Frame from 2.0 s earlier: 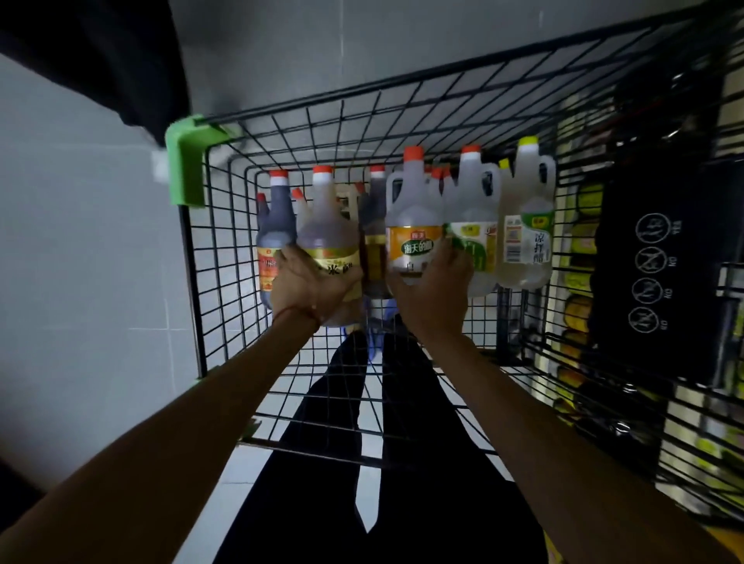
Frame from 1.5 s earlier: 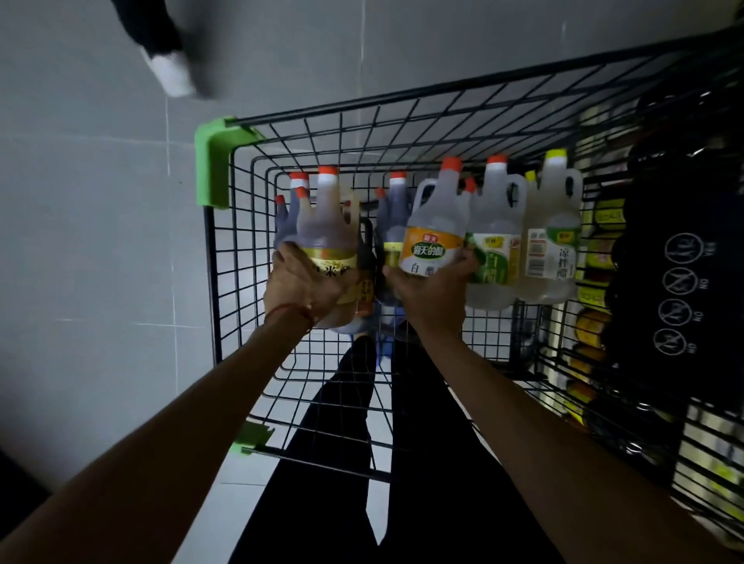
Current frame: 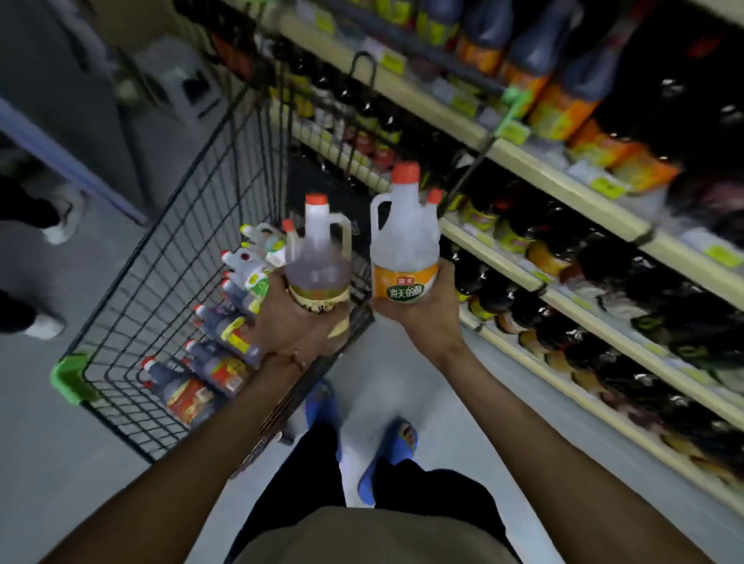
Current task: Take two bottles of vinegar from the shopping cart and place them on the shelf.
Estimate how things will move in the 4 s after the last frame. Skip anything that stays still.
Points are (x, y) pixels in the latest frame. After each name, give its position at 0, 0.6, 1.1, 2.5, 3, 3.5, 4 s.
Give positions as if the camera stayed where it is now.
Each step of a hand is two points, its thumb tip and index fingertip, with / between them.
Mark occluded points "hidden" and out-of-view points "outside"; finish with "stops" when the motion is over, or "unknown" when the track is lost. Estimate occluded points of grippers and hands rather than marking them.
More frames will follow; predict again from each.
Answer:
amber rice vinegar bottle with pale yellow label: (319, 273) (481, 317) outside outside outside outside outside
clear vinegar bottle with orange label: (406, 250) (569, 377) outside outside outside outside outside
left hand: (343, 309)/(301, 281) (480, 366)/(463, 284) (695, 558)/(700, 451) outside outside outside outside
right hand: (376, 306)/(420, 266) (484, 394)/(560, 394) outside outside outside outside outside

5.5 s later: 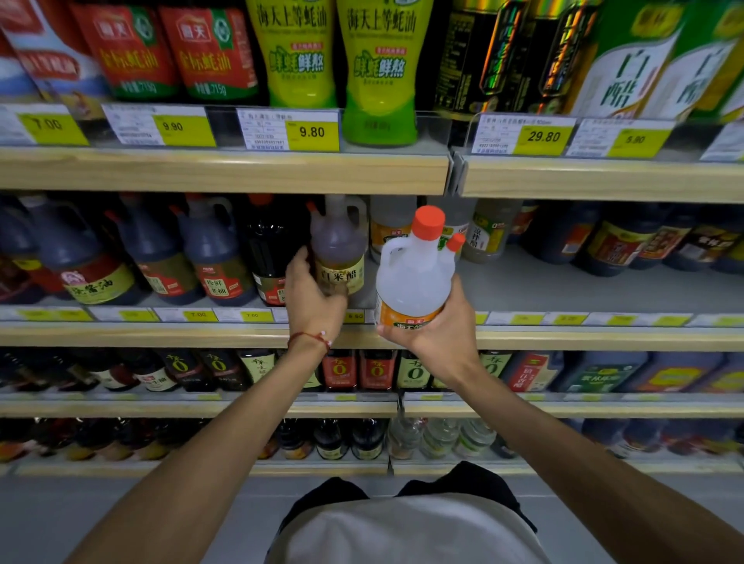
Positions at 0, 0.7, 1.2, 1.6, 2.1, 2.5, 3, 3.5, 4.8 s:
clear vinegar bottle with orange label: (415, 279) (409, 254) (398, 239) (394, 241) (388, 249) (388, 249) (388, 249) hidden hidden
left hand: (341, 284)/(312, 249) (404, 287)/(391, 250) (400, 261)/(382, 233) (389, 258)/(380, 250) (360, 294)/(352, 287) (311, 365)/(290, 358) outside outside outside
right hand: (376, 328)/(424, 271) (398, 286)/(432, 234) (384, 280)/(413, 239) (387, 282)/(415, 243) (398, 307)/(392, 285) (354, 362)/(349, 342) outside/(27, 557) outside outside

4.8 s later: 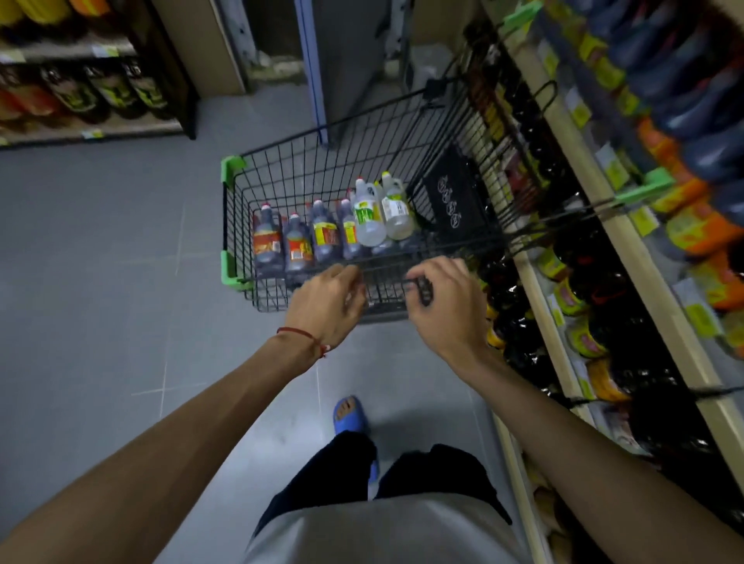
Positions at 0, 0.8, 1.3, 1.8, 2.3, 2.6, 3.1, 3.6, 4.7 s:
clear red-capped vinegar bottle with green label: (369, 216) (369, 216) (366, 214) (357, 214) (352, 216) (358, 209) (374, 179) (400, 198) (516, 513)
pale vinegar bottle with yellow cap: (396, 209) (396, 209) (394, 210) (394, 216) (399, 223) (407, 216) (436, 185) (469, 206) outside
left hand: (359, 286)/(354, 289) (370, 203)/(361, 197) (384, 219)/(357, 218) (370, 221)/(344, 216) (366, 221)/(342, 218) (369, 216)/(347, 213) (395, 194)/(361, 182) (382, 232)/(368, 213) (456, 560)/(514, 487)
right hand: (417, 289)/(415, 281) (403, 190)/(403, 183) (388, 215)/(403, 203) (378, 215)/(406, 207) (381, 225)/(405, 216) (383, 218)/(409, 211) (400, 181)/(441, 178) (421, 206)/(480, 199) outside

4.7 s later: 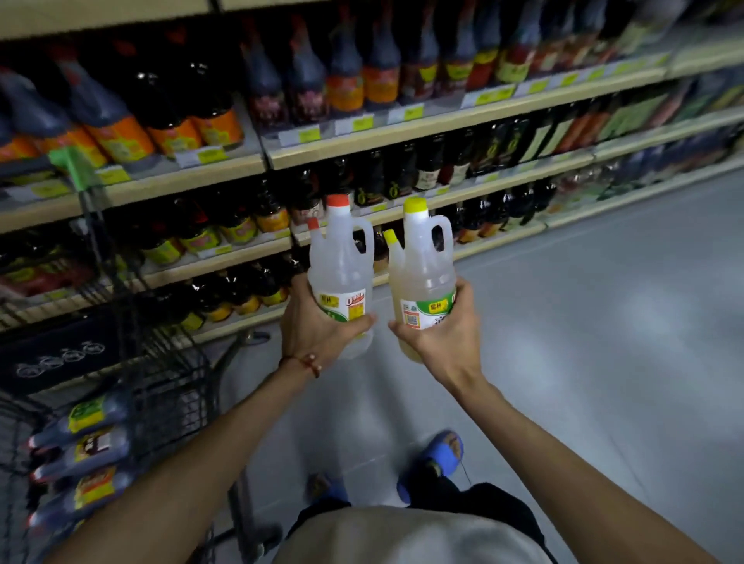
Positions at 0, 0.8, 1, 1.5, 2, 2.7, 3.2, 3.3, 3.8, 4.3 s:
clear red-capped vinegar bottle with green label: (341, 279) (648, 158) (694, 120) outside outside (743, 18) outside outside outside outside
pale vinegar bottle with yellow cap: (423, 283) (739, 170) outside outside outside outside outside outside outside outside
left hand: (374, 316)/(324, 280) (653, 201)/(612, 165) (693, 164)/(660, 128) outside outside outside/(713, 34) outside/(722, 21) outside/(721, 19) (738, 16)/(711, 2) (708, 19)/(680, 10)
right hand: (391, 325)/(437, 285) (670, 210)/(720, 189) (710, 174)/outside outside outside outside outside outside outside (739, 33)/outside

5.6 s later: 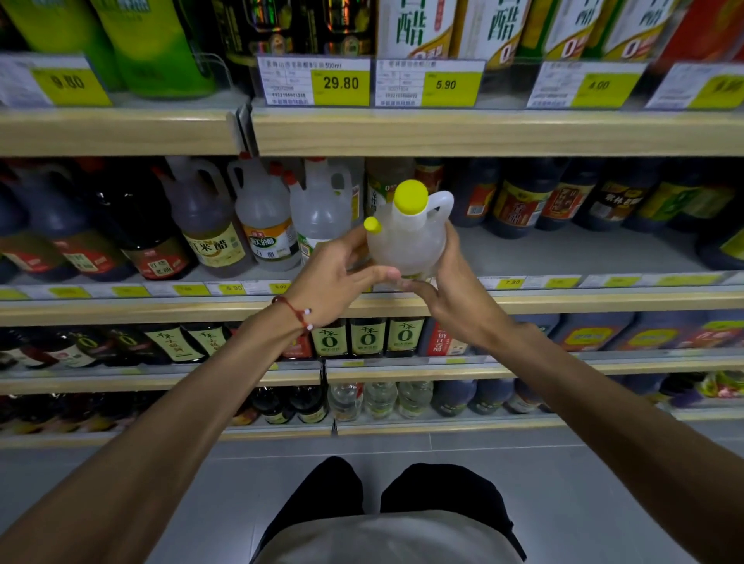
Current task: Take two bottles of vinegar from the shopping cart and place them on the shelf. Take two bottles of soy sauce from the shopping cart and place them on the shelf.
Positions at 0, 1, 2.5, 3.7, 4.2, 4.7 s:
pale vinegar bottle with yellow cap: (408, 236) (391, 208) (368, 212) hidden hidden hidden
left hand: (396, 271)/(393, 235) (383, 220)/(367, 201) (252, 422)/(230, 412) outside outside unknown
right hand: (401, 278)/(424, 214) (387, 239)/(411, 205) (299, 401)/(316, 368) outside outside unknown

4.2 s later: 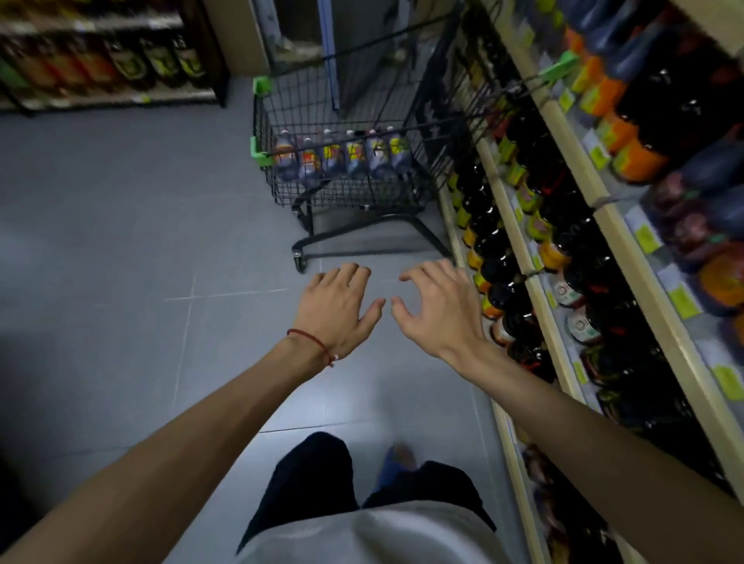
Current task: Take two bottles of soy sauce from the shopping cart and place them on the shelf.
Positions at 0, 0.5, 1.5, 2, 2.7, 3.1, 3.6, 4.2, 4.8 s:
dark sauce bottle with red-orange label: (285, 157) (285, 157) (285, 157) (285, 157) (285, 157) (285, 157) (285, 157) (309, 159) (310, 155)
dark sauce bottle with yellow circle on red label: (309, 163) (309, 163) (309, 163) (309, 163) (311, 160) (312, 156) (330, 137) (342, 148) (337, 139)
left hand: (379, 299)/(360, 281) (318, 148)/(307, 146) (300, 132)/(292, 137) (293, 164)/(278, 154) (292, 170)/(282, 157) (293, 167)/(281, 156) (301, 162)/(292, 160) (322, 152)/(303, 164) (320, 148)/(311, 159)
right hand: (398, 297)/(408, 284) (341, 145)/(350, 140) (317, 120)/(321, 128) (308, 159)/(316, 174) (297, 157)/(310, 172) (300, 149)/(316, 169) (321, 142)/(334, 144) (329, 153)/(349, 150) (329, 149)/(341, 138)

